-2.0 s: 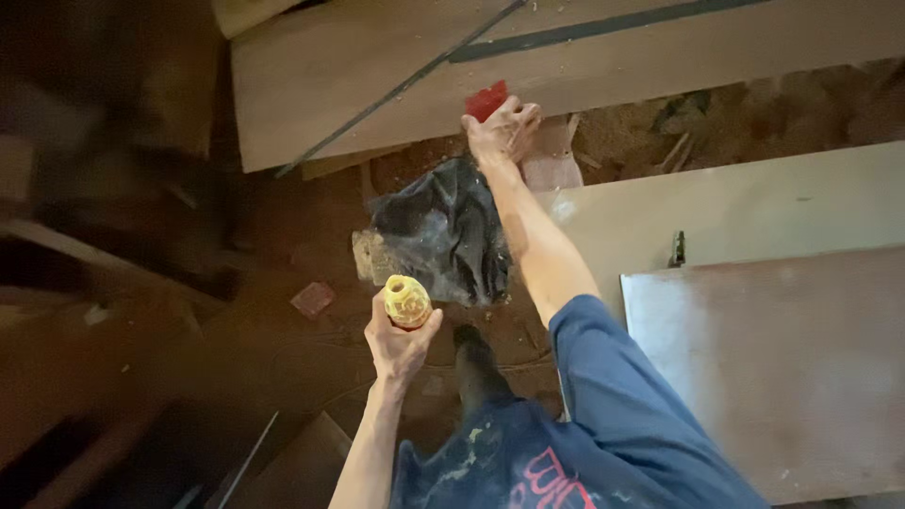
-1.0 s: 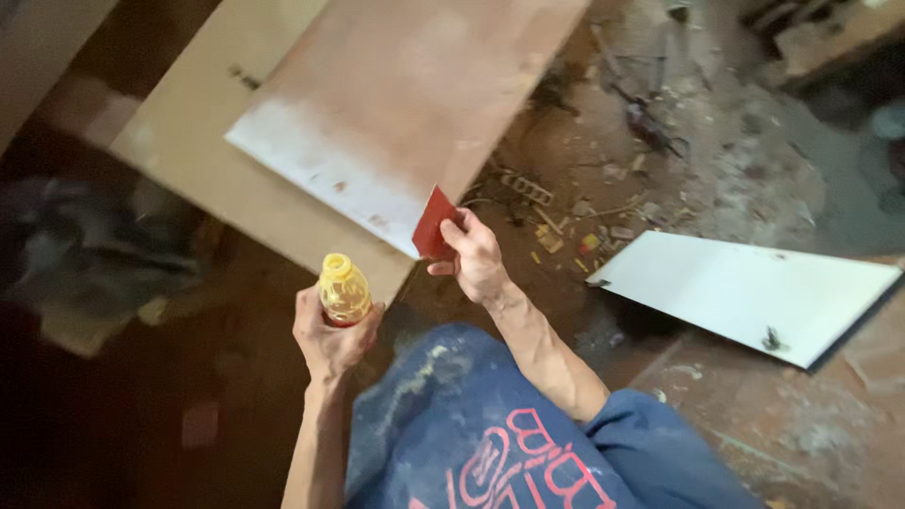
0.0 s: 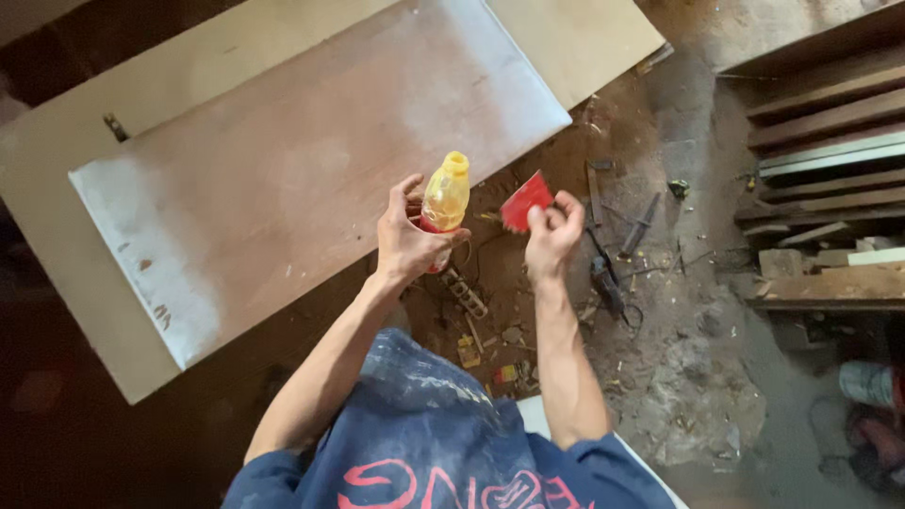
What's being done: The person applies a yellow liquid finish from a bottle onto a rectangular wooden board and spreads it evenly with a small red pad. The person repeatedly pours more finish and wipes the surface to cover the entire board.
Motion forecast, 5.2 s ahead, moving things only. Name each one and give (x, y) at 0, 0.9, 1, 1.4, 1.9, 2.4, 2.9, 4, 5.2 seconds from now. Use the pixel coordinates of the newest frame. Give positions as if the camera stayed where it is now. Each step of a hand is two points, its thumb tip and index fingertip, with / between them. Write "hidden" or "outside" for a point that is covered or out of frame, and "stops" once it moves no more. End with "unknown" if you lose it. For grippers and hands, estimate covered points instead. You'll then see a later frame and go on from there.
plastic bottle of yellow liquid with red label: (443, 206) (520, 68) (540, 58) (556, 19) (544, 16) (540, 16) (530, 8) outside outside
small red and yellow spreader pad: (527, 204) (571, 68) stops
left hand: (466, 233)/(417, 175) (561, 80)/(492, 57) (563, 78)/(492, 51) (466, 108)/(422, 97) (464, 125)/(426, 116) (460, 129)/(431, 121) (461, 130)/(432, 125) stops
right hand: (535, 207)/(557, 195) (524, 110)/(530, 53) (535, 93)/(541, 42) (567, 46)/outside (561, 45)/outside (558, 43)/outside (550, 36)/outside (533, 18)/outside (533, 14)/outside

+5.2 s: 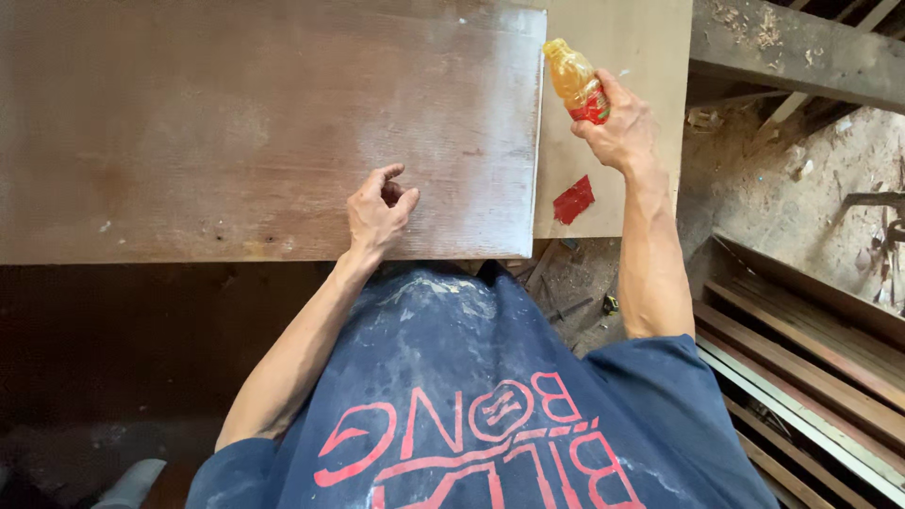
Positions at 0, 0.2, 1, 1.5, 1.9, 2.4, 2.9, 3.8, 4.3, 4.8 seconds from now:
plastic bottle of yellow liquid with red label: (578, 85) (580, 95) (558, 216) (484, 251) (395, 239) (245, 185) (38, 166) (145, 12) (393, 59) (543, 127)
left hand: (415, 190)/(399, 166) (415, 191)/(400, 167) (414, 203)/(400, 179) (353, 228)/(331, 211) (278, 277)/(255, 271) (209, 300)/(188, 298) (114, 316)/(97, 314) (103, 253)/(83, 244) (199, 214)/(182, 197) (311, 216)/(297, 199)
right hand: (574, 127)/(601, 70) (576, 135)/(603, 79) (558, 251)/(580, 200) (503, 281)/(497, 230) (427, 262)/(395, 215) (299, 203)/(236, 154) (108, 179)/(9, 128) (198, 66)/outside (406, 103)/(418, 46) (543, 170)/(570, 117)

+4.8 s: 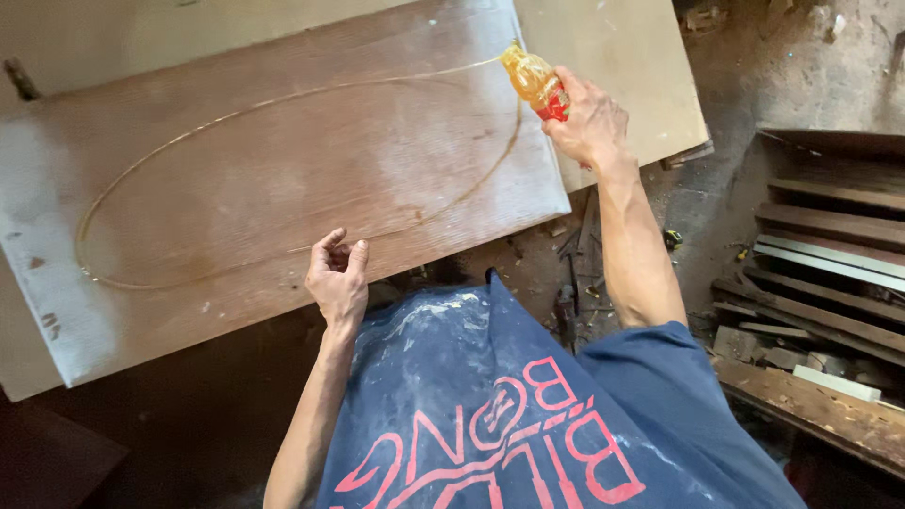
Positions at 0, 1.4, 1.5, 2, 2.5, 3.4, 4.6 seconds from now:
plastic bottle of yellow liquid with red label: (537, 85) (229, 91) (196, 101) (334, 63) (560, 73) (554, 255) (268, 306)
left hand: (361, 241)/(345, 232) (260, 312)/(242, 310) (249, 321)/(232, 318) (278, 298)/(261, 295) (398, 242)/(378, 235) (421, 275)/(406, 262) (267, 383)/(253, 376)
right hand: (552, 125)/(560, 66) (275, 108)/(232, 64) (249, 117)/(197, 66) (365, 100)/(346, 35) (579, 106)/(583, 51) (567, 284)/(572, 240) (313, 319)/(269, 288)

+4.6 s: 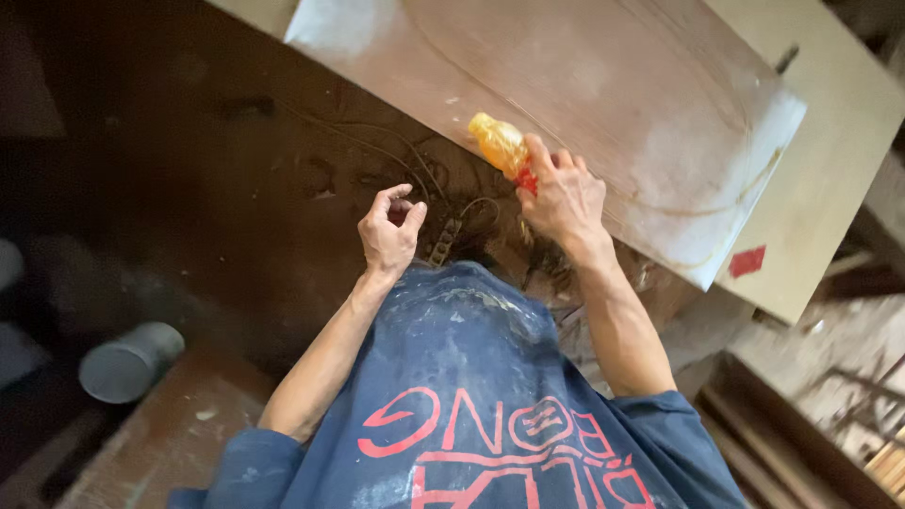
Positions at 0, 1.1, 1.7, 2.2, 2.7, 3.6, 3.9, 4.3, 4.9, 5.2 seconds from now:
plastic bottle of yellow liquid with red label: (506, 151) outside outside (799, 142) (799, 239) (807, 251) outside (824, 257) outside outside
left hand: (422, 205)/(409, 188) (369, 200)/(351, 189) (401, 174)/(385, 160) (506, 168)/(495, 149) (636, 230)/(627, 212) (668, 247)/(656, 229) (688, 247)/(678, 229) (703, 250)/(695, 231) (713, 252)/(707, 233) (738, 248)/(731, 227)
right hand: (524, 193)/(528, 140) outside outside (732, 168)/(778, 142) (750, 256)/(774, 223) (755, 259)/(775, 226) (891, 280)/outside (770, 271)/(783, 236) outside outside

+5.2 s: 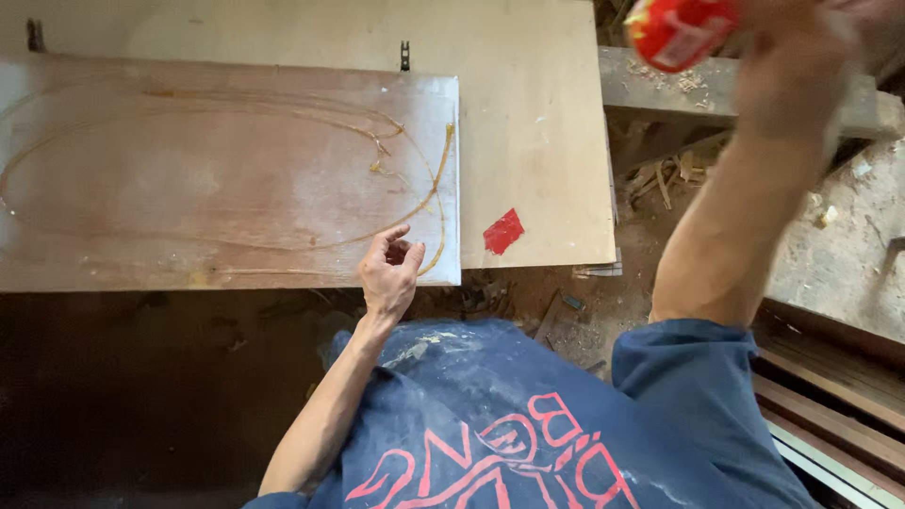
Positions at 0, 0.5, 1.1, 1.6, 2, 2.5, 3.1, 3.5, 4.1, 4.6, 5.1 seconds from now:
plastic bottle of yellow liquid with red label: (682, 25) (571, 127) stops
small red and yellow spreader pad: (503, 232) (503, 232) (504, 229) (464, 111) (452, 134) (446, 93) (451, 83) (441, 84) (442, 95) (455, 125) (465, 131)
left hand: (420, 244)/(405, 228) (414, 250)/(405, 238) (402, 249)/(392, 234) (352, 272)/(336, 263) (331, 291)/(315, 287) (354, 275)/(337, 269) (354, 268)/(338, 260) (358, 264)/(343, 256) (349, 274)/(334, 266) (347, 285)/(332, 279) (340, 307)/(324, 301)
right hand: (739, 15)/outside (542, 134)/(578, 118) (494, 247)/(527, 227) (480, 118)/(477, 96) (475, 124)/(462, 129) (468, 91)/(459, 95) (471, 90)/(464, 89) (465, 97)/(455, 92) (466, 100)/(454, 98) (472, 130)/(466, 131) (479, 139)/(471, 137)

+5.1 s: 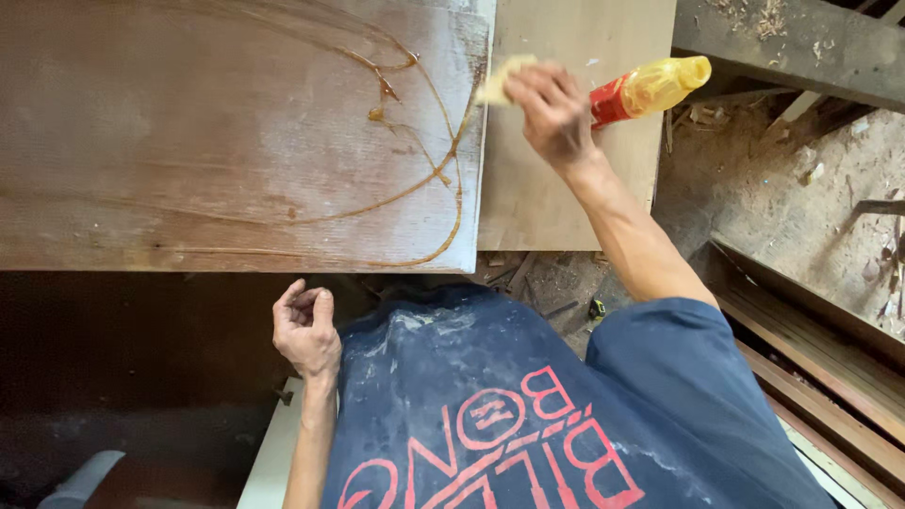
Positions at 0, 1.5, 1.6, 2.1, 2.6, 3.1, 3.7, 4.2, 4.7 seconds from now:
small red and yellow spreader pad: (502, 81) (489, 157) (466, 116) (466, 172) (456, 151) (476, 216) (499, 131) (482, 244) (468, 223)
left hand: (325, 292)/(304, 282) (338, 297)/(319, 283) (342, 292)/(323, 277) (334, 293)/(317, 276) (340, 296)/(324, 275) (315, 286)/(300, 263) (349, 304)/(334, 285) (341, 295)/(327, 273) (302, 283)/(293, 259)
right hand: (513, 89)/(504, 86) (503, 153)/(492, 150) (497, 128)/(486, 123) (475, 189)/(469, 185) (466, 154)/(462, 154) (485, 225)/(481, 219) (507, 142)/(507, 137) (484, 261)/(479, 248) (472, 232)/(472, 224)

